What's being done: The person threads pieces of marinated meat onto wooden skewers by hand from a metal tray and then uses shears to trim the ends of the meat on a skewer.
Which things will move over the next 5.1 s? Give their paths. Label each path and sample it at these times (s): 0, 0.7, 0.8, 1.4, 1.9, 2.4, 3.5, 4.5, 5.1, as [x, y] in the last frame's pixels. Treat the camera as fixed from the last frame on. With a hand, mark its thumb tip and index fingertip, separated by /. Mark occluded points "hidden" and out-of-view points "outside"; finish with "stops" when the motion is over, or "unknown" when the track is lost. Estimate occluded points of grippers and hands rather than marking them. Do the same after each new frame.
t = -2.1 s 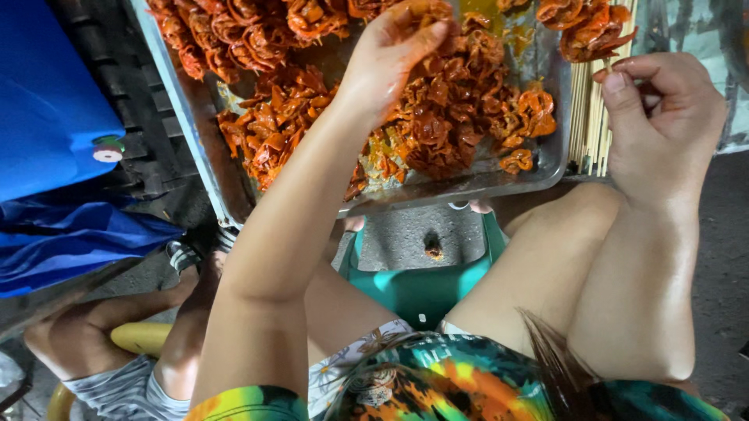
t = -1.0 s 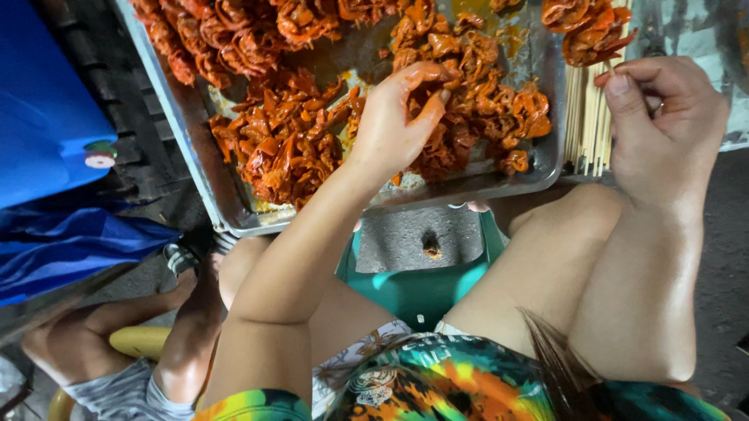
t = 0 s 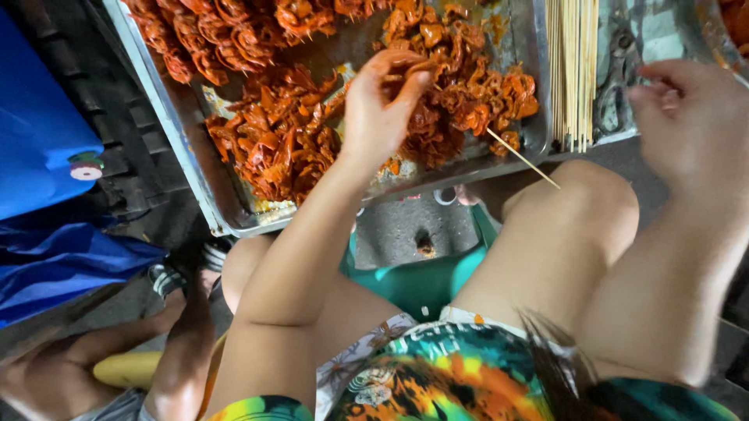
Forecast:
dark-handled metal shears: [618, 72] [633, 70] [628, 77] [459, 169] [452, 147] [486, 134] [467, 139] [441, 161] [502, 133]
piece of marinated meat: hidden [418, 95] [415, 84] [431, 75] [433, 103] hidden hidden hidden hidden
left hand: [424, 76]/[421, 62] [416, 104]/[411, 92] [411, 95]/[409, 85] [414, 84]/[413, 71] [430, 99]/[426, 88] [417, 129]/[425, 104] [422, 111]/[411, 83] [418, 117]/[408, 106] [431, 137]/[444, 106]
right hand: [626, 97]/[643, 70] [620, 127]/[664, 80] [621, 136]/[658, 87] [505, 224]/[467, 171] [465, 195]/[458, 161] [492, 186]/[491, 146] [479, 187]/[472, 155] [463, 213]/[450, 177] [517, 181]/[504, 146]

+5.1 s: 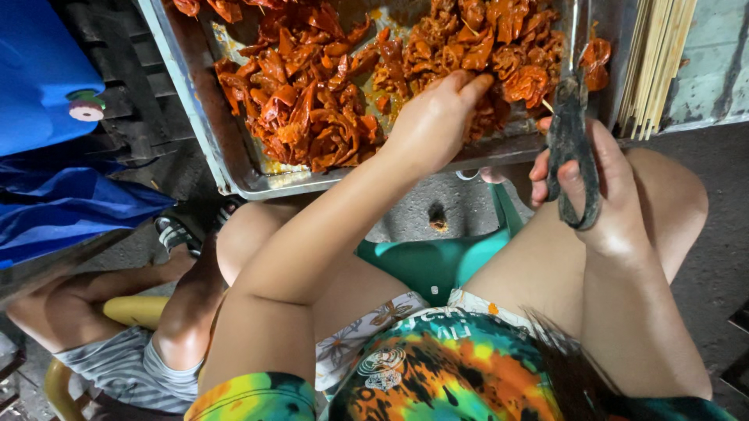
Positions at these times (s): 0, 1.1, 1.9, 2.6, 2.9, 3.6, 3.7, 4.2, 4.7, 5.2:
dark-handled metal shears: [570, 108] [490, 152] [563, 103] [612, 93] [596, 100] [503, 131] [501, 126] [547, 101] [566, 87] [549, 99]
piece of marinated meat: hidden hidden hidden hidden [493, 118] [470, 53] [472, 66] hidden hidden hidden
left hand: [466, 112]/[485, 77] [461, 77]/[456, 64] [470, 132]/[474, 106] [484, 133]/[504, 109] [477, 133]/[491, 107] [467, 62]/[459, 41] [472, 71]/[467, 58] [480, 77]/[471, 46] outside outside
right hand: [567, 167]/[550, 127] [484, 210]/[484, 161] [555, 156]/[547, 120] [594, 150]/[591, 105] [581, 163]/[574, 108] [508, 199]/[495, 158] [501, 192]/[495, 153] [541, 161]/[528, 124] [570, 154]/[546, 111] [553, 163]/[528, 118]

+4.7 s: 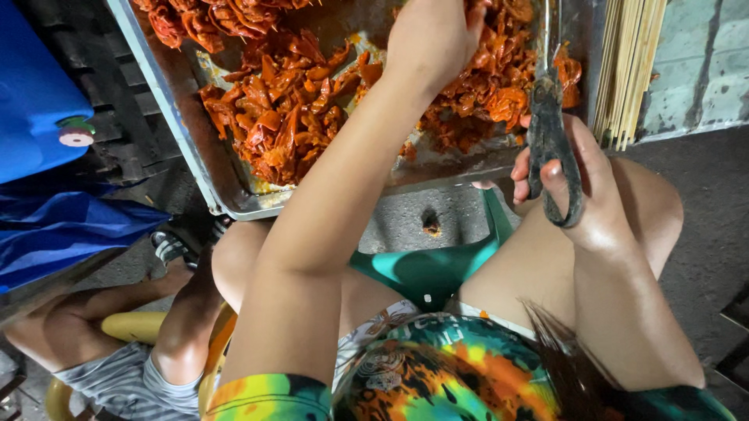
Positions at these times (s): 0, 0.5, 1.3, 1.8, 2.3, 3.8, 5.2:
dark-handled metal shears: [547, 103] [530, 114] [503, 113] [558, 92] [519, 116] [692, 76] [523, 108]
piece of marinated meat: hidden [446, 10] [475, 63] hidden hidden hidden hidden
left hand: [481, 13]/outside [458, 16]/outside [475, 68]/[468, 56] outside outside unknown
right hand: [551, 170]/[530, 125] [536, 178]/[513, 131] [501, 174]/[496, 136] [560, 154]/[539, 113] [512, 174]/[508, 127] [705, 142]/[638, 102] [512, 162]/[509, 130]

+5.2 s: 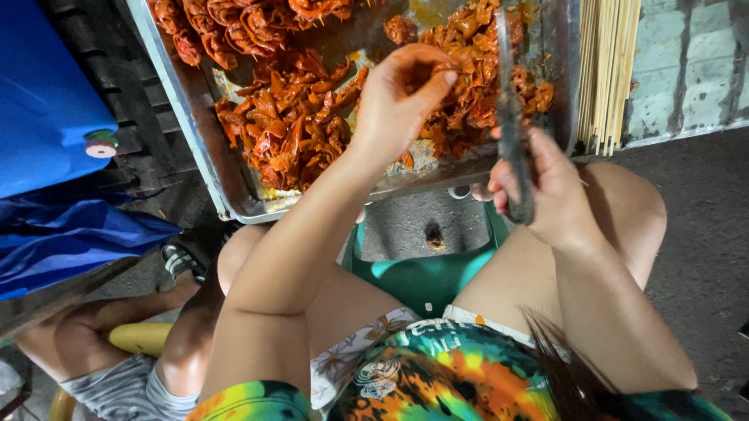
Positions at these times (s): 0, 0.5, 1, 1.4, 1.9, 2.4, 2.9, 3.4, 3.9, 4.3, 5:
wooden skewer with marinated meat: [482, 111] [482, 111] [508, 53] [504, 87] [540, 62] stops
dark-handled metal shears: [509, 115] [563, 95] [574, 95] [573, 99] [592, 95] [594, 91] [500, 132] [487, 134] [545, 97] [511, 116] [489, 127]
piece of marinated meat: hidden hidden hidden hidden hidden [435, 68] [440, 40] [454, 84] hidden hidden hidden
piece of marinated meat: hidden hidden hidden hidden hidden hidden hidden hidden hidden [444, 15] [460, 60]
left hand: [456, 78]/[454, 65] [432, 101]/[451, 39] [438, 47]/[434, 10] [445, 67]/[445, 19] [446, 32]/[440, 11] [440, 74]/[437, 54] [440, 50]/[435, 41] [459, 91]/[452, 84] [455, 45]/[466, 23] [445, 25]/[441, 4] [465, 75]/[459, 58]
right hand: [500, 166]/[497, 136] [562, 147]/[542, 112] [564, 148]/[554, 116] [551, 135]/[590, 101] [573, 133]/[610, 102] [564, 131]/[610, 99] [507, 183]/[487, 147] [485, 183]/[480, 158] [529, 137]/[527, 122] [506, 164]/[502, 139] [486, 174]/[478, 141]

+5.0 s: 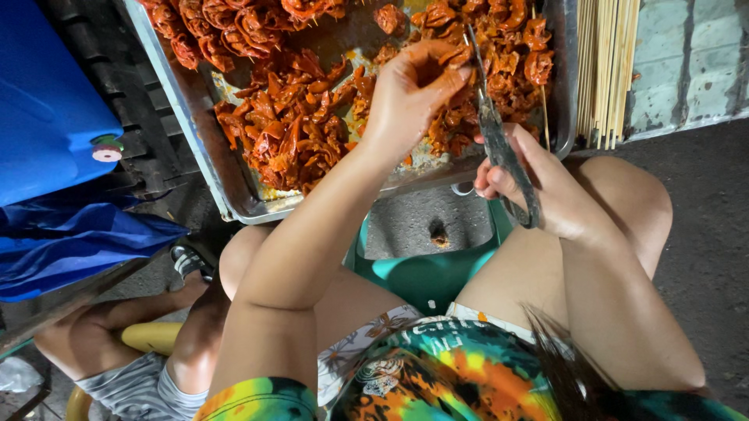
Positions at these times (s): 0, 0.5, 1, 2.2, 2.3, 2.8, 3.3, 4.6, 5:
dark-handled metal shears: [491, 126] [522, 105] [521, 104] [492, 126] [492, 131] [522, 106] [480, 133] [514, 109] [489, 126]
piece of marinated meat: [390, 19] [390, 19] [390, 19] [390, 19] [390, 19] [408, 19] [435, 39] hidden hidden
piece of marinated meat: hidden hidden hidden hidden hidden hidden hidden [442, 50] [447, 26]
left hand: [467, 73]/[461, 56] [463, 100]/[467, 69] [428, 7]/outside [469, 83]/[465, 73] [470, 86]/[467, 81] [386, 41]/[407, 7] [432, 49]/[428, 31] [432, 53]/[430, 41] [430, 31]/[428, 23]
right hand: [488, 174]/[480, 140] [510, 148]/[504, 136] [511, 145]/[504, 130] [486, 173]/[479, 145] [490, 175]/[484, 151] [509, 153]/[507, 132] [478, 186]/[476, 148] [500, 158]/[500, 136] [486, 177]/[479, 144]

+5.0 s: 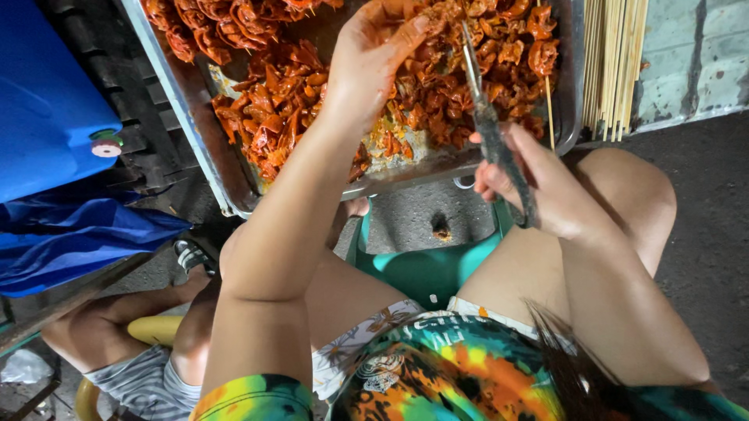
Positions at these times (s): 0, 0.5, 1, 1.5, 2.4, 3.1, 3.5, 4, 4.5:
dark-handled metal shears: [486, 119] [484, 120] [515, 101] [516, 100] [490, 116] [512, 101] [485, 123] [479, 124] [518, 99]
piece of marinated meat: [442, 16] [452, 54] hidden hidden hidden hidden hidden hidden hidden
piece of marinated meat: hidden hidden hidden hidden hidden [426, 32] [408, 17] [453, 66] [430, 52]
left hand: [424, 22]/[423, 14] [450, 67]/[442, 51] [394, 44]/[395, 17] [388, 8]/outside [454, 58]/[455, 55] [414, 39]/[416, 20] [405, 38]/[398, 4] [448, 75]/[448, 59] [416, 65]/[429, 46]
right hand: [483, 172]/[476, 138] [481, 169]/[475, 141] [504, 147]/[500, 127] [503, 151]/[499, 128] [486, 167]/[480, 138] [500, 150]/[498, 122] [489, 175]/[474, 139] [478, 180]/[467, 141] [508, 145]/[495, 125]

